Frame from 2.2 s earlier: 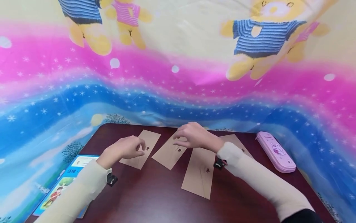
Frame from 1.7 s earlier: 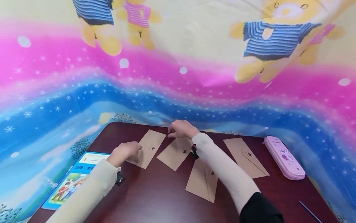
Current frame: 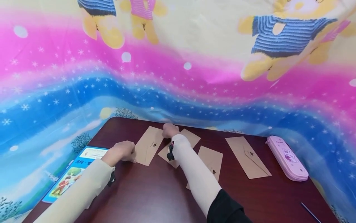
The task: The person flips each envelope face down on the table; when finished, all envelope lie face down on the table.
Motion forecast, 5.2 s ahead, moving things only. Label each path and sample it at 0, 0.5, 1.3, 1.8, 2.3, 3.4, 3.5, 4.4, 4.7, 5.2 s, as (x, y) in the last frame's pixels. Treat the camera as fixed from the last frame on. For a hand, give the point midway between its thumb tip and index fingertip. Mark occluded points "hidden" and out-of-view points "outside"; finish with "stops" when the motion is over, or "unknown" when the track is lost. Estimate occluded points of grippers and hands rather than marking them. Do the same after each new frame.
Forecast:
left hand: (134, 160) (134, 160) (134, 164) (136, 167) (139, 169) (145, 172) (146, 169) (146, 159) (148, 159) (151, 160)
right hand: (166, 134) (167, 132) (166, 135) (165, 134) (162, 127) (156, 123) (156, 123) (155, 122) (157, 129) (159, 134)

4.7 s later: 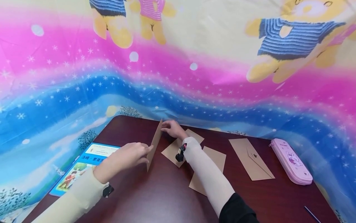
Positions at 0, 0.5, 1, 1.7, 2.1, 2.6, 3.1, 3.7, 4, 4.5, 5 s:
brown paper envelope: (155, 142) (157, 145) (155, 141) (153, 141) (154, 143) (148, 146) stops
left hand: (152, 156) (155, 157) (151, 153) (144, 152) (139, 161) (134, 162) (133, 165) (135, 165) (138, 163) (167, 156) (170, 159)
right hand: (162, 128) (163, 133) (165, 131) (169, 126) (170, 124) (164, 130) (166, 136) (165, 137) (166, 132) (203, 132) (205, 139)

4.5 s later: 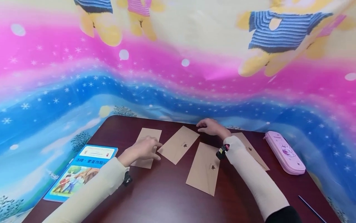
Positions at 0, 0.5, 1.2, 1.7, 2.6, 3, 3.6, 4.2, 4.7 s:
left hand: (163, 154) (166, 157) (168, 162) (169, 162) (170, 163) (168, 167) (172, 166) (174, 163) (176, 164)
right hand: (198, 128) (201, 135) (198, 135) (199, 133) (194, 134) (194, 135) (193, 132) (186, 125) (180, 123)

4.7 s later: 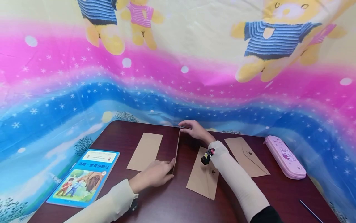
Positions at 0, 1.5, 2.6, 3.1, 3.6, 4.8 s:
left hand: (176, 168) (181, 162) (172, 157) (167, 157) (167, 165) (162, 174)
right hand: (181, 128) (182, 136) (188, 132) (192, 132) (190, 132) (185, 140)

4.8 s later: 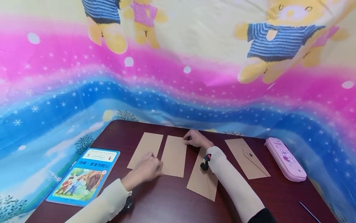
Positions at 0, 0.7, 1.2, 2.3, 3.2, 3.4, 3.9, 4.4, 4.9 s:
brown paper envelope: (204, 173) (204, 173) (207, 172) (207, 173) (204, 165) (205, 166) (205, 166) (205, 165) (204, 163)
left hand: (162, 174) (194, 184) (196, 189) (193, 191) (202, 186) (203, 188) (206, 182) (212, 181) (211, 181)
right hand: (185, 141) (220, 148) (222, 159) (223, 157) (211, 140) (208, 140) (208, 139) (207, 138) (205, 145)

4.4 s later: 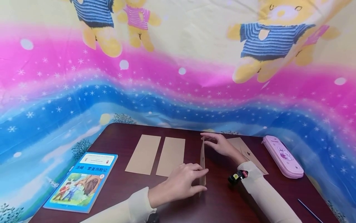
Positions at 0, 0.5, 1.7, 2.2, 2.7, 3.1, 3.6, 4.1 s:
left hand: (210, 180) (209, 180) (205, 177) (199, 181) (197, 179) (191, 180) (191, 181) (215, 177)
right hand: (205, 138) (203, 145) (206, 148) (213, 142) (215, 140) (212, 143) (210, 145) (235, 141)

